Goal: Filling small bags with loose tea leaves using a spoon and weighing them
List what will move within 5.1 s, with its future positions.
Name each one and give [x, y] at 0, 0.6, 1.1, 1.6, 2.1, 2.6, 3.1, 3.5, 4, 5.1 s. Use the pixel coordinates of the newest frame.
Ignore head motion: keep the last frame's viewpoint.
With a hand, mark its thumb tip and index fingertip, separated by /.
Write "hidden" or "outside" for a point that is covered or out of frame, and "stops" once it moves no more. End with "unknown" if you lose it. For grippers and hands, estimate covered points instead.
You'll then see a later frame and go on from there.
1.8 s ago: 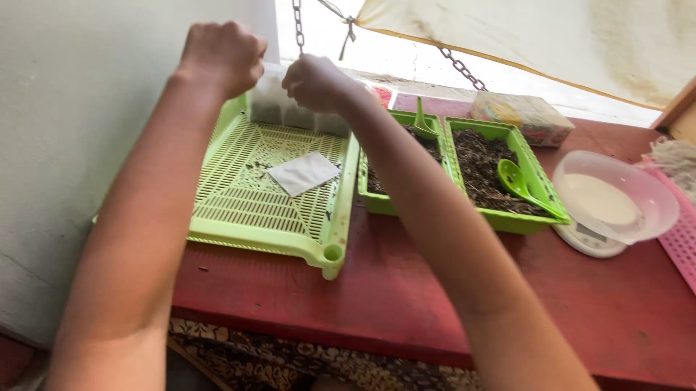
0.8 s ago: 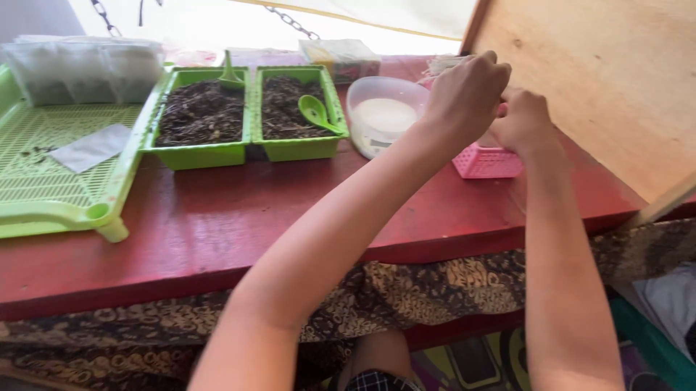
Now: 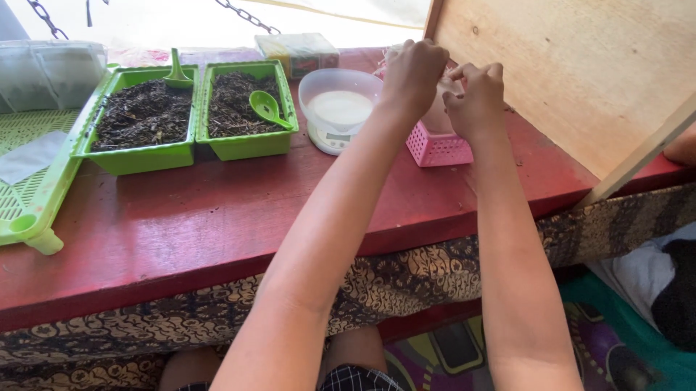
white drawstring tea bag: hidden [423, 69] [212, 4] [191, 47] [191, 69] [205, 71] [195, 60] [206, 87] [217, 84] [220, 96]
left hand: [420, 75]/[433, 78] [411, 48]/[411, 52] [219, 38]/[194, 19] [217, 81]/[188, 66] [199, 91]/[185, 93] [197, 81]/[184, 80] [189, 68]/[175, 39] [234, 131]/[205, 45] [202, 121]/[208, 52] [238, 116]/[215, 75]
right hand: [450, 97]/[448, 81] [432, 55]/[432, 46] [229, 24]/[251, 17] [216, 72]/[221, 57] [225, 86]/[214, 75] [214, 93]/[219, 95] [213, 82]/[208, 68] [212, 87]/[210, 91] [219, 99]/[218, 83] [231, 92]/[223, 83]

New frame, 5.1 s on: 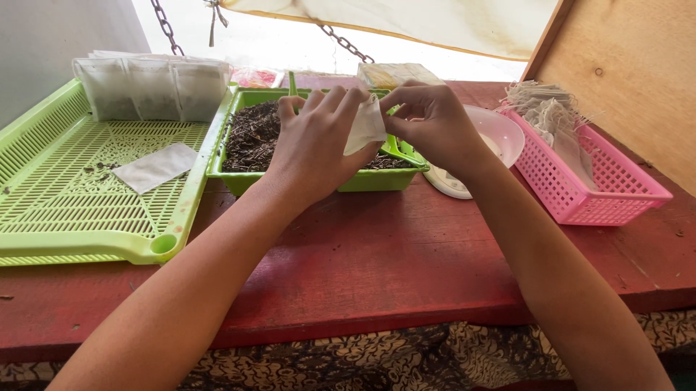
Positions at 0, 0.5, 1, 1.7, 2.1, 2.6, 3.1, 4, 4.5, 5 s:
white drawstring tea bag: [364, 124] [342, 113] [337, 110] [319, 97] [322, 98] [328, 103] [331, 105] [339, 110] stops
green plastic spoon: [398, 150] [398, 150] [387, 117] [360, 107] [367, 117] [376, 124] [382, 127] [390, 132] stops
left hand: [378, 146]/[365, 103] [357, 126]/[341, 100] [354, 122]/[338, 101] [336, 95]/[320, 89] [338, 102]/[322, 92] [344, 111]/[327, 95] [346, 113]/[333, 98] [353, 126]/[336, 107] [349, 125]/[335, 103] [350, 124]/[336, 101]
right hand: [377, 121]/[371, 111] [411, 149]/[412, 147] [408, 134]/[416, 127] [385, 112]/[372, 107] [395, 113]/[383, 107] [405, 116]/[388, 111] [409, 111]/[392, 111] [398, 113]/[400, 118] [401, 109]/[404, 114] [397, 113]/[399, 119]

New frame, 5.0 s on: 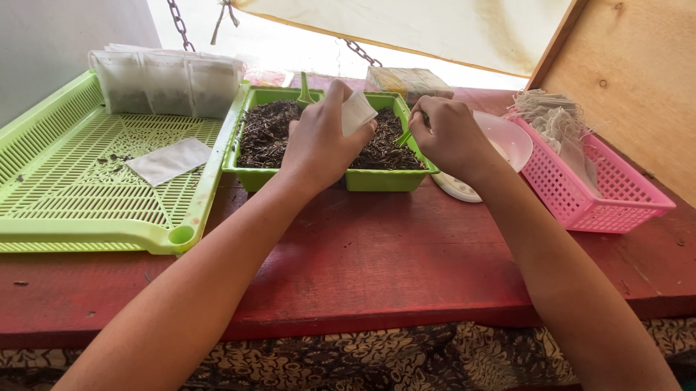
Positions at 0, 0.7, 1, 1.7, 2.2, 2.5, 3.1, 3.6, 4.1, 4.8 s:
white drawstring tea bag: [358, 112] [357, 116] [359, 120] [363, 130] [365, 131] [368, 131] [370, 129] [365, 120] [366, 119] [365, 101]
green plastic spoon: [405, 137] [408, 129] [415, 123] [418, 115] [413, 121] [413, 120] [408, 116] [407, 108] [404, 105] [404, 80]
left hand: [369, 125]/[355, 103] [371, 130]/[353, 113] [375, 135]/[357, 114] [383, 150]/[367, 125] [390, 150]/[374, 123] [396, 150]/[369, 99] [385, 150]/[378, 88] [377, 141]/[360, 107] [388, 146]/[363, 107] [377, 113]/[369, 81]
right hand: [412, 117]/[413, 123] [437, 102]/[430, 108] [451, 95]/[441, 103] [452, 88]/[443, 103] [436, 96]/[426, 112] [433, 95]/[422, 111] [425, 96]/[412, 105] [422, 91]/[409, 102] [406, 106]/[402, 103] [416, 81]/[416, 63]

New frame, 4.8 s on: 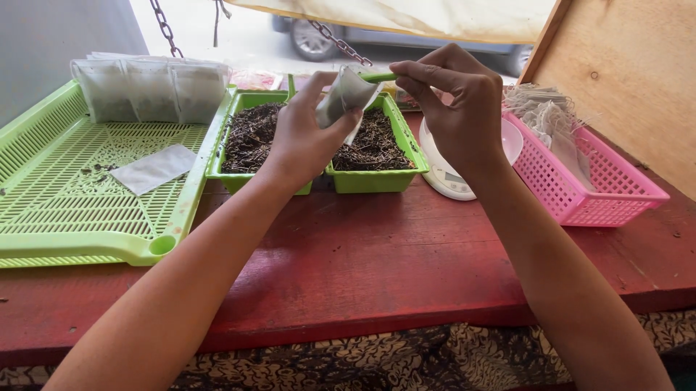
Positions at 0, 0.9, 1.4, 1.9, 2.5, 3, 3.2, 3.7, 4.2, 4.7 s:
white drawstring tea bag: [346, 101] [329, 99] [341, 111] [360, 116] [364, 106] [361, 110] [362, 113] stops
green plastic spoon: [375, 78] [396, 91] [380, 136] [383, 140] [388, 147] stops
left hand: [358, 113]/[350, 81] [342, 98]/[329, 81] [354, 88]/[350, 90] [362, 82]/[360, 85] [359, 99]/[360, 92] [357, 93]/[331, 123] [357, 94]/[346, 119] [356, 92]/[342, 121] [355, 95]/[348, 121] [358, 95]/[353, 116]
right hand: [396, 80]/[395, 61] [422, 82]/[420, 77] [391, 130]/[398, 130] [377, 101]/[372, 107] [383, 96]/[389, 98] [384, 89]/[388, 99] [385, 90]/[391, 104] [395, 84]/[385, 100] [387, 86]/[391, 100] [389, 91]/[387, 81]

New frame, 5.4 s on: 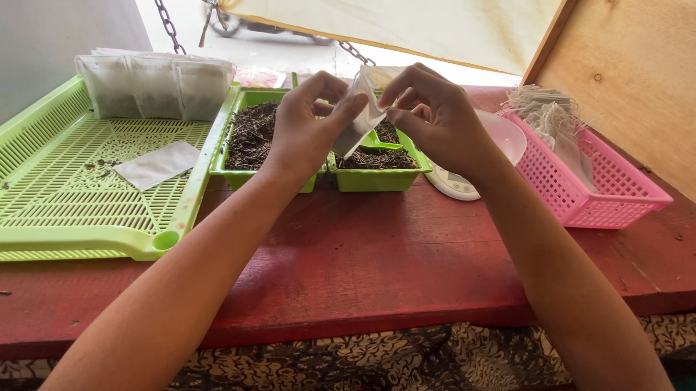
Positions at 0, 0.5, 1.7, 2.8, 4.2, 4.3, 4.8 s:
white drawstring tea bag: [359, 114] [356, 117] [359, 118] [363, 98] [372, 103] [375, 103] [367, 110]
left hand: [365, 97]/[353, 103] [359, 89]/[351, 107] [361, 91]/[352, 104] [351, 82]/[351, 92] [369, 106]/[355, 120] [361, 105]/[360, 118] [360, 113]/[368, 97]
right hand: [390, 112]/[384, 109] [383, 109]/[383, 104] [388, 101]/[390, 100] [378, 106]/[394, 123] [381, 100]/[377, 98] [383, 98]/[404, 114] [381, 103]/[395, 115]

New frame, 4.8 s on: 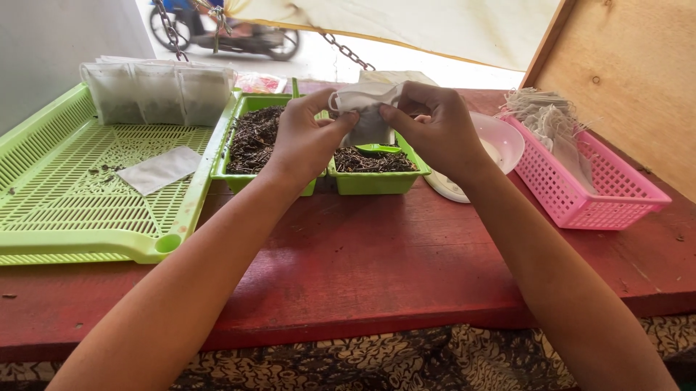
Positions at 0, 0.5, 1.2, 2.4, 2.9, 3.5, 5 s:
white drawstring tea bag: [367, 113] [368, 109] [375, 99] [372, 103] [375, 97] [377, 101] [376, 90]
left hand: [359, 116]/[367, 101] [353, 111]/[358, 104] [359, 108]/[358, 101] [364, 106]/[357, 100] [361, 105]/[359, 102] [365, 109]/[364, 104] [366, 99]/[358, 92]
right hand: [380, 107]/[394, 118] [380, 106]/[390, 117] [388, 103]/[388, 104] [377, 113]/[370, 101] [383, 106]/[377, 99] [380, 107]/[375, 108] [376, 105]/[373, 88]

